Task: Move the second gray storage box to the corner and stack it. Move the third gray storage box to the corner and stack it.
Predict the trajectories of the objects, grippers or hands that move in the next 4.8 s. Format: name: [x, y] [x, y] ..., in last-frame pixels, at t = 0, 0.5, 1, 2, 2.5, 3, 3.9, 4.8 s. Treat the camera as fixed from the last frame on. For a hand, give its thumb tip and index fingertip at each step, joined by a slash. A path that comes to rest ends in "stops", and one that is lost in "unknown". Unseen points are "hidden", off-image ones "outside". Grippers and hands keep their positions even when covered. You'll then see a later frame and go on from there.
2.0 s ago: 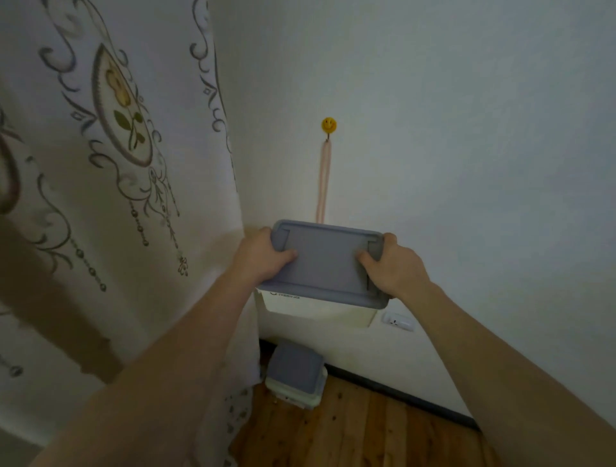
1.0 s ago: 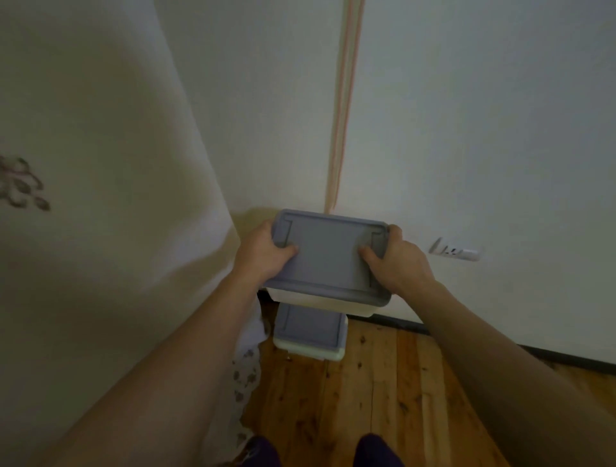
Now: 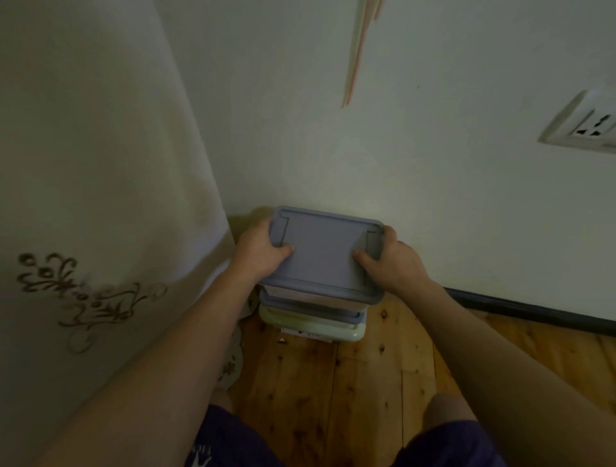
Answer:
storage box with gray lid: [323, 257] [318, 263] [318, 266] [319, 267] [328, 244] [328, 244] [328, 244] hidden
left hand: [295, 245]/[278, 224] [289, 250]/[273, 226] [289, 256]/[275, 232] [277, 240]/[260, 221] [285, 151]/[258, 138] unknown
right hand: [355, 249]/[382, 229] [351, 256]/[377, 234] [352, 261]/[377, 236] [362, 245]/[379, 241] [375, 138]/[391, 137] unknown

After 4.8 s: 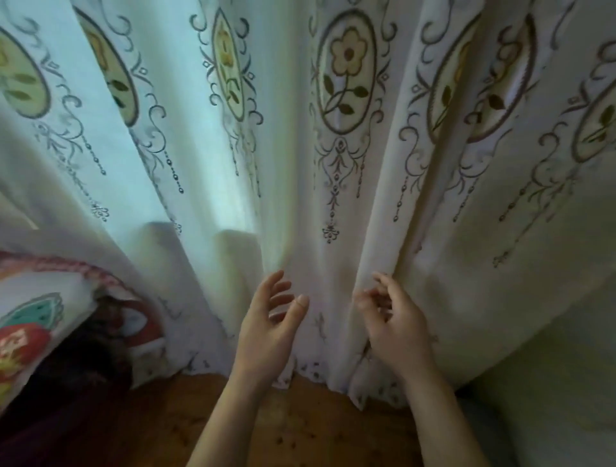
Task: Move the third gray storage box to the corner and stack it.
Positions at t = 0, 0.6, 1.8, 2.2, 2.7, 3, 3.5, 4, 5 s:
left hand: [306, 298]/[285, 268] outside unknown
right hand: [359, 290]/[370, 269] outside/[57, 399] unknown

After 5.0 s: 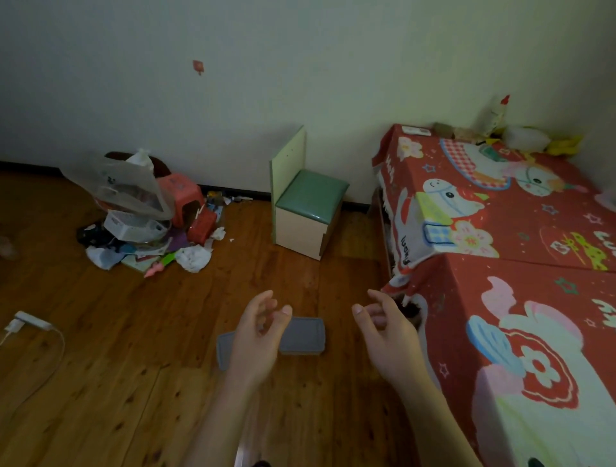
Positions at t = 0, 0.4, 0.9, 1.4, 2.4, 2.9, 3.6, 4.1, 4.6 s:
storage box with gray lid: [303, 335] [303, 335] [303, 335] [303, 335] [301, 335] [309, 302] [322, 185] [347, 100] [420, 78]
left hand: [287, 308]/[276, 289] [287, 264]/[277, 256] [295, 257]/[284, 257] [292, 292]/[282, 293] [292, 332]/[280, 320] [299, 297]/[284, 286] [307, 169]/[287, 159] [327, 70]/[302, 62] [400, 40]/[372, 31]
right hand: [359, 305]/[369, 285] [342, 268]/[353, 259] [336, 256]/[345, 253] [322, 297]/[332, 292] [311, 329]/[327, 320] [322, 293]/[335, 284] [344, 167]/[358, 160] [377, 75]/[393, 79] [462, 45]/[480, 53]

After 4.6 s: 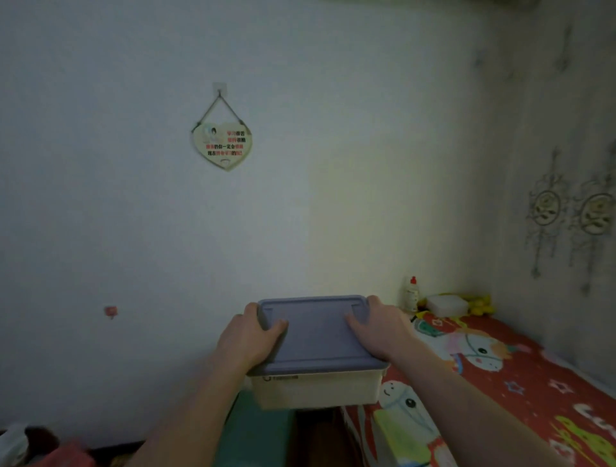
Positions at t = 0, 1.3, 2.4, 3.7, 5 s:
storage box with gray lid: [317, 346] outside hidden hidden hidden
left hand: [285, 316]/[258, 305] outside unknown
right hand: [347, 309]/[367, 306] outside unknown

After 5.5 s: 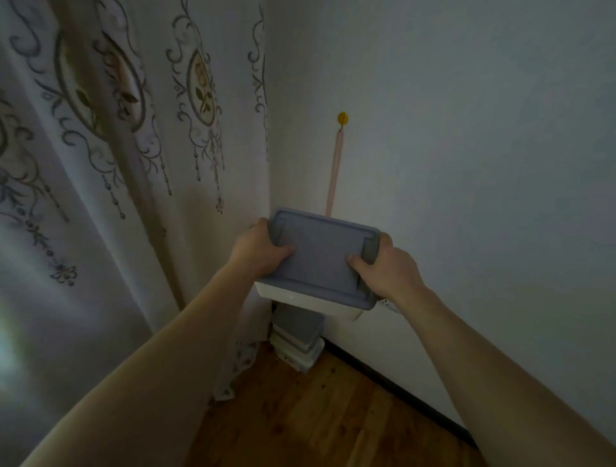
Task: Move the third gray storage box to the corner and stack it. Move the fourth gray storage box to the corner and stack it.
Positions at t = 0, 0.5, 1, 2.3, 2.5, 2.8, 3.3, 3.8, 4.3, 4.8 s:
storage box with gray lid: [320, 262] [309, 245] [309, 245] [296, 306] stops
left hand: [292, 245]/[268, 226] [288, 235]/[277, 221] [291, 236]/[286, 225] [282, 294]/[284, 289] [283, 294]/[284, 286] [285, 296]/[286, 287] [286, 296]/[286, 287] [284, 297]/[283, 287] [286, 289]/[283, 283] [297, 263]/[295, 258]
right hand: [349, 252]/[375, 236] [330, 241]/[353, 233] [325, 246]/[346, 239] [309, 307]/[324, 304] [310, 307]/[325, 305] [310, 309]/[326, 306] [310, 311]/[325, 307] [310, 312]/[325, 306] [320, 298]/[327, 299] [321, 270]/[329, 268]

